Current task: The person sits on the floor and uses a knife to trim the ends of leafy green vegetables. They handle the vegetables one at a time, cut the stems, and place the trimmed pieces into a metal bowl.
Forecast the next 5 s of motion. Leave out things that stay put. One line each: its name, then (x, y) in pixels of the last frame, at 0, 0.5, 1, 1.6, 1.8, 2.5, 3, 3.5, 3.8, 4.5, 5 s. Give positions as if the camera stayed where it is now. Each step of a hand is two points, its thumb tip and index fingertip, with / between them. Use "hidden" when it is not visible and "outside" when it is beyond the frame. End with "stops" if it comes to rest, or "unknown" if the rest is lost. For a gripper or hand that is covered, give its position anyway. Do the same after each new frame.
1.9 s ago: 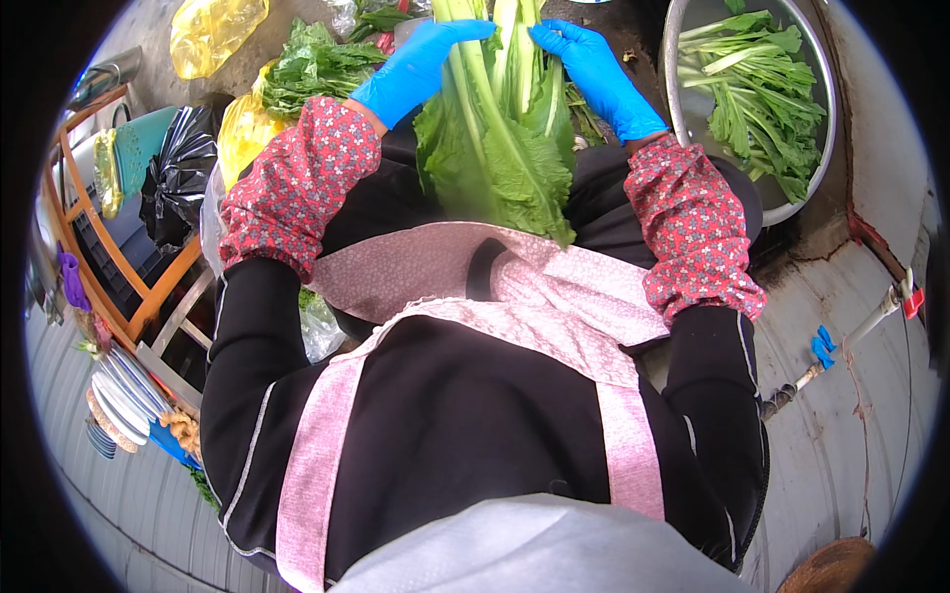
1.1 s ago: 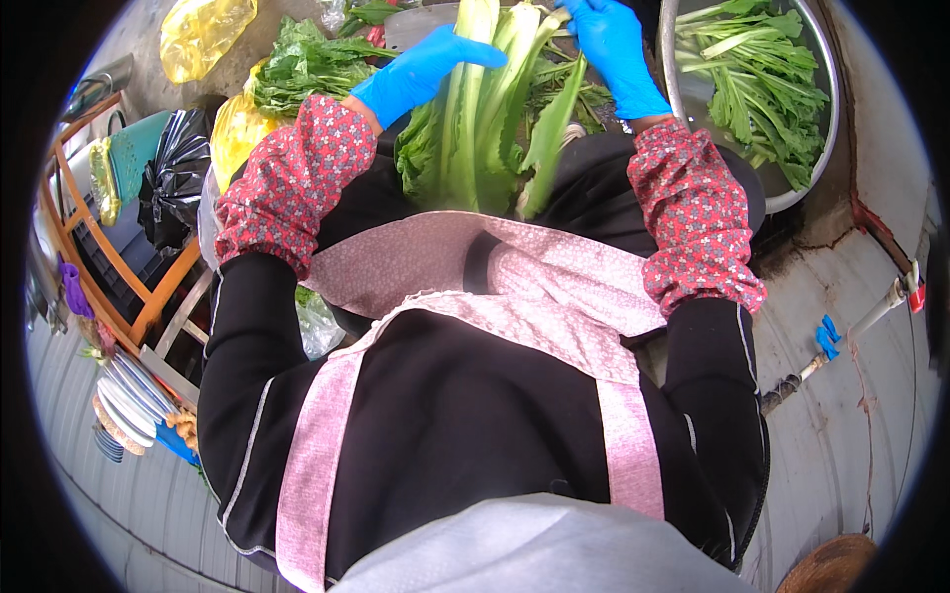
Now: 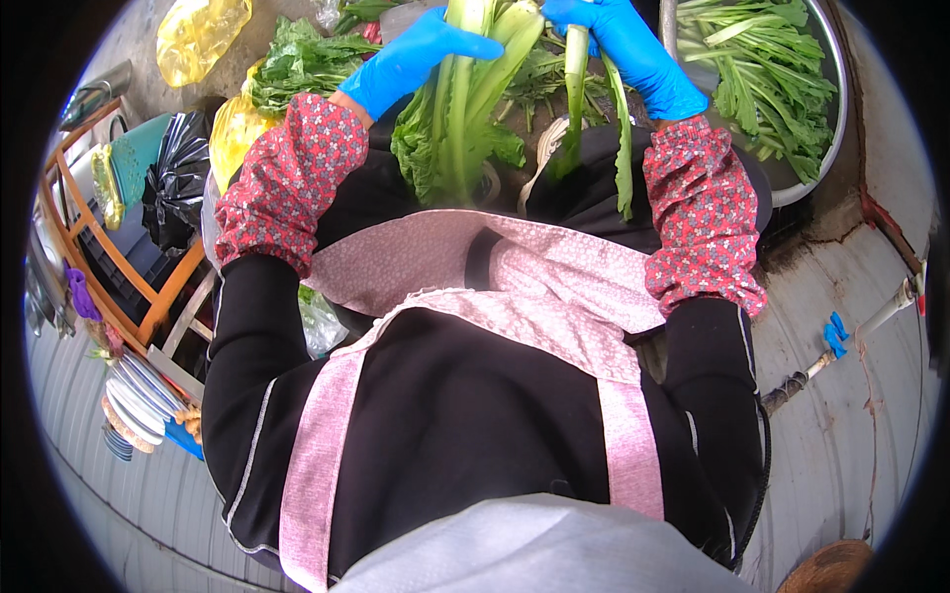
large bunch of long leafy greens: (457, 101) (478, 100) (441, 98) (470, 99) (464, 100) (447, 91) (461, 83) (517, 113) (497, 98) (493, 97) (490, 104)
left hand: (495, 57)/(514, 26) (496, 31)/(517, 5) (480, 47)/(503, 15) (492, 34)/(511, 3) (492, 29)/(506, 4) (457, 8)/outside (458, 7)/outside outside (462, 23)/(479, 10) (468, 18)/(483, 1) (482, 27)/(491, 15)
right hand: (549, 13)/(547, 25) outside/(507, 6) (542, 33)/(534, 14) (511, 4)/outside outside unknown

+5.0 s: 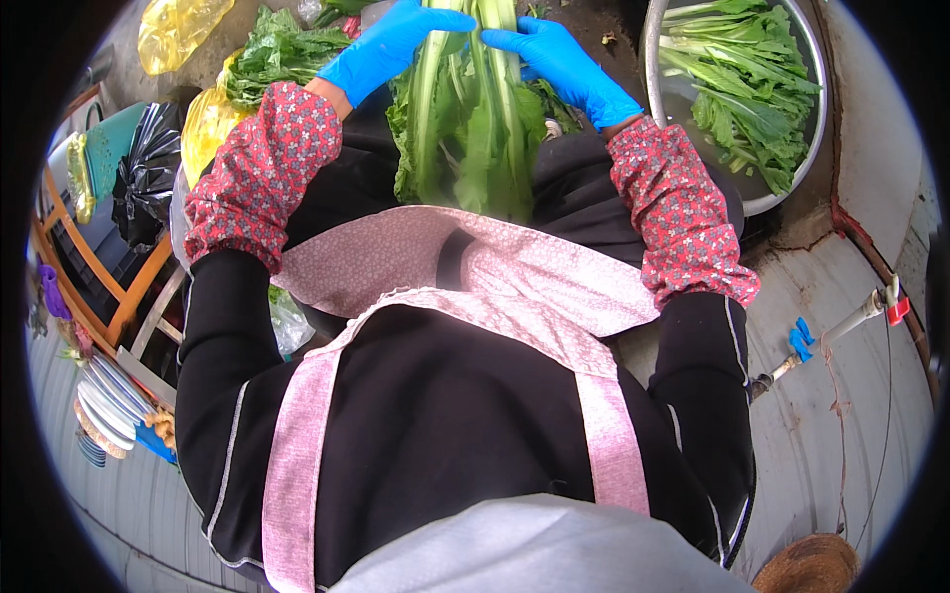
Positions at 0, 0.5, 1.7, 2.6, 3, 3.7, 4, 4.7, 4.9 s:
large bunch of long leafy greens: (466, 107) (468, 106) (457, 98) (495, 95) (465, 105) (463, 97) (456, 105) (433, 118) (426, 128)
left hand: (465, 28)/(475, 16) (472, 33)/(484, 22) (456, 24)/(470, 16) (474, 30)/(486, 1) (439, 9)/outside (475, 20)/(516, 23) (486, 31)/(507, 45) (471, 44)/(484, 63) (481, 56)/(486, 74)
right hand: (491, 36)/(492, 36) (477, 55)/(466, 44) (510, 39)/(506, 48) (478, 44)/(468, 35) outside (531, 13)/outside outside (494, 11)/(499, 3) (470, 13)/(477, 13)

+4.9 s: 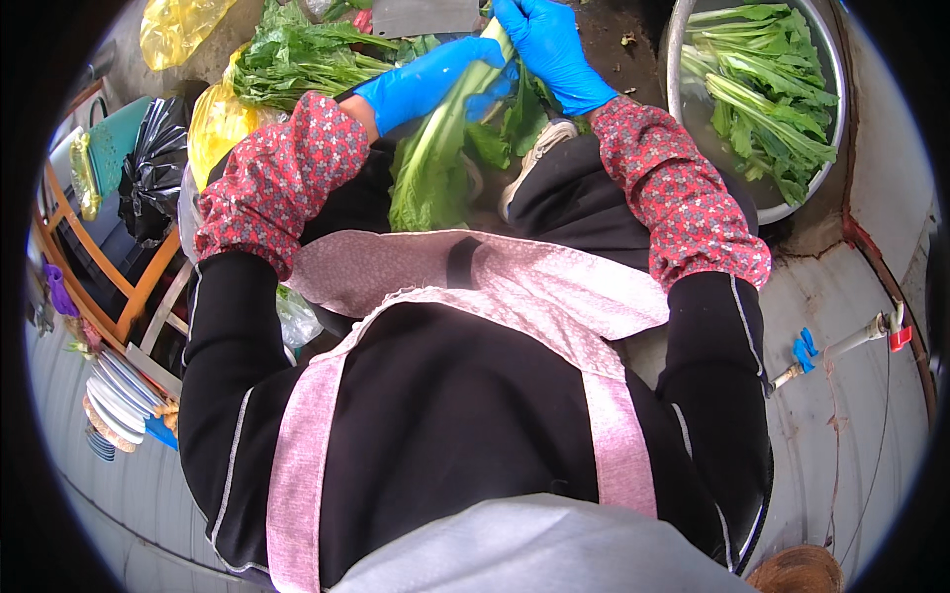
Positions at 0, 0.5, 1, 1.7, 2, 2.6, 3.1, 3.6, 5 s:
large bunch of long leafy greens: (442, 130) (427, 131) (441, 111) (454, 110) (472, 118) (460, 95) (455, 76) (423, 84) (400, 81)
left hand: (501, 59)/(505, 77) (498, 61)/(499, 80) (449, 17)/(459, 16) (470, 19)/(483, 10) (464, 7)/outside (484, 7)/(487, 3) (496, 0)/outside (472, 3)/(487, 1) (474, 0)/(487, 0)
right hand: (488, 12)/(495, 11) outside/(514, 14) (511, 53)/(527, 44) (552, 23)/(549, 30) (501, 36)/(495, 38) (475, 40)/(491, 49) (494, 15)/(495, 7) outside outside

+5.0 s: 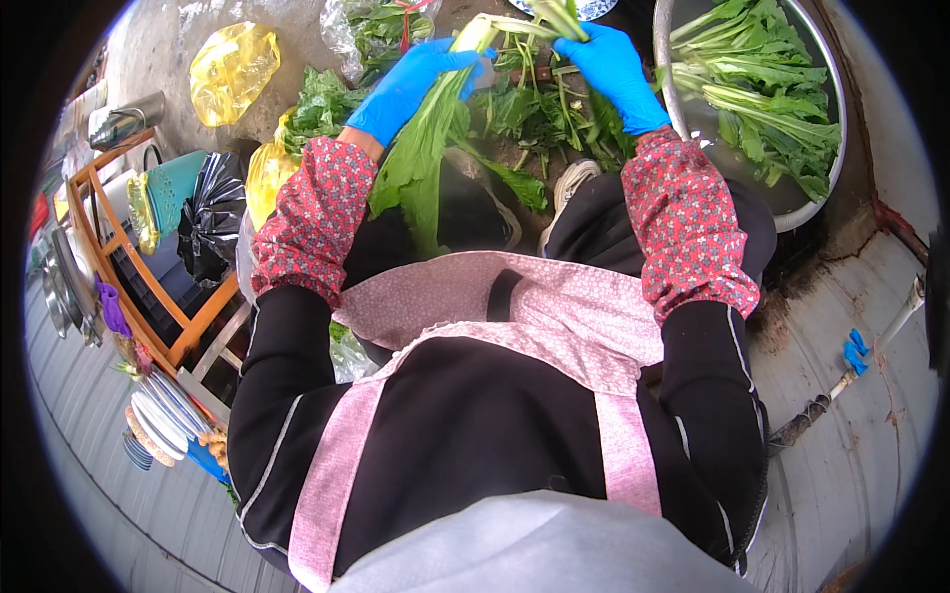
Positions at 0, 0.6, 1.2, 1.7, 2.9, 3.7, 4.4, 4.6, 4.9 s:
large bunch of long leafy greens: (427, 136) (484, 124) (506, 129) (574, 66) (759, 117) hidden hidden hidden hidden
left hand: (476, 57)/(489, 56) (471, 49)/(489, 37) (457, 38)/(487, 31) (433, 35)/(434, 33) (480, 177)/(483, 165) (434, 46)/(439, 56) (418, 104)/(422, 86) (413, 105)/(422, 85) (391, 152)/(414, 126)
right hand: (554, 43)/(562, 33) (493, 73)/(497, 68) (481, 80)/(490, 71) (560, 56)/(565, 40) (596, 127)/(579, 112) (463, 45)/(465, 49) (618, 69)/(616, 51) (508, 88)/(500, 74) (451, 151)/(444, 135)

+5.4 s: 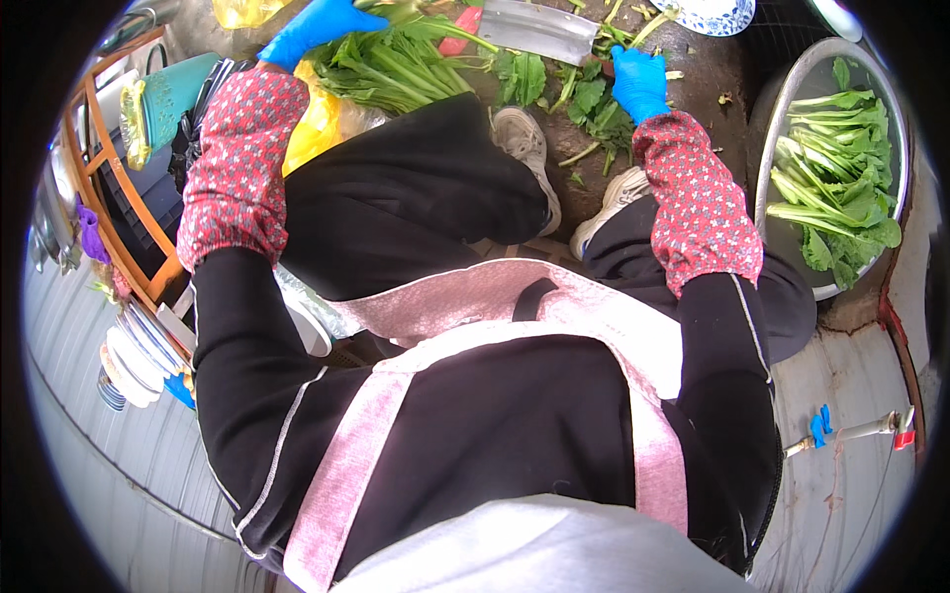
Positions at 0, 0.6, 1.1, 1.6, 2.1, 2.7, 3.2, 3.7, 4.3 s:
steel cleaver with brown handle: (540, 33) (681, 86) (637, 72) (586, 58) (658, 93) (645, 94) (657, 86) (608, 62) (641, 68)
bunch of leafy greens with thick stalk: (389, 62) (409, 50) (515, 126) (513, 154) (503, 141) (476, 115) (453, 98) (464, 122) (452, 100)
left hand: (382, 32)/outside (483, 2)/outside (566, 37)/(580, 24) (555, 90)/(566, 58) (587, 74)/(591, 69) (570, 64)/(581, 45) (552, 48)/(557, 32) (579, 69)/(577, 55) (546, 22)/(559, 2)
right hand: (621, 72)/(618, 59) (622, 137)/(635, 120) (617, 115)/(640, 82) (611, 136)/(630, 99) (625, 118)/(642, 88) (632, 134)/(637, 114) (629, 119)/(643, 93) (616, 119)/(626, 90) (617, 96)/(636, 92)

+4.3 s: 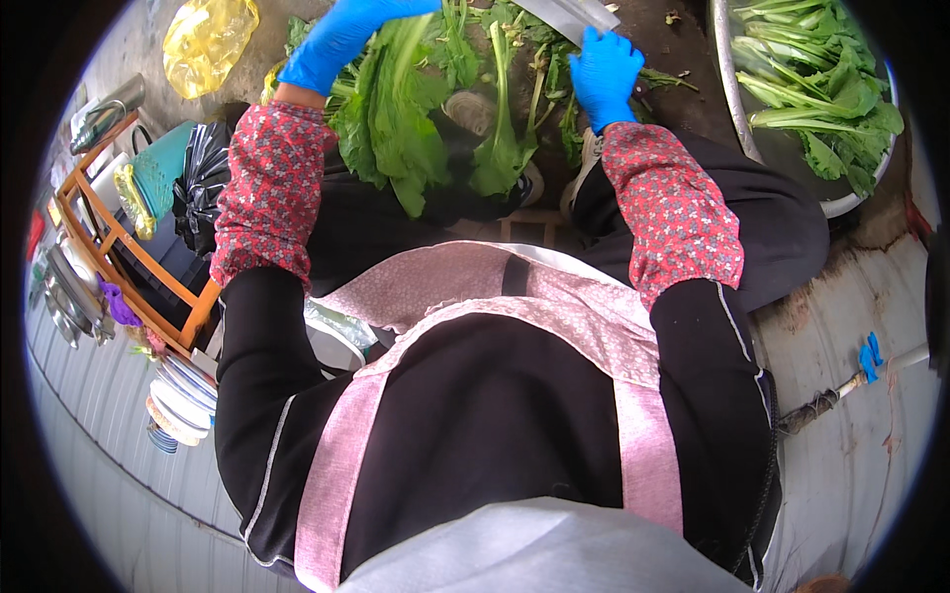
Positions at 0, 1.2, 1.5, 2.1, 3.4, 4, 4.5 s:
bunch of leafy greens with thick stalk: (393, 104) (440, 97) (375, 83) (456, 92) (514, 92) (524, 93) (522, 97)
left hand: (435, 5)/outside (485, 31)/(485, 14) outside (479, 17)/outside (484, 12)/outside (474, 0)/outside (500, 19)/(511, 5)
right hand: (563, 50)/(581, 41) (551, 26)/(541, 33) (569, 1)/outside outside (490, 19)/outside (519, 5)/outside (510, 6)/outside

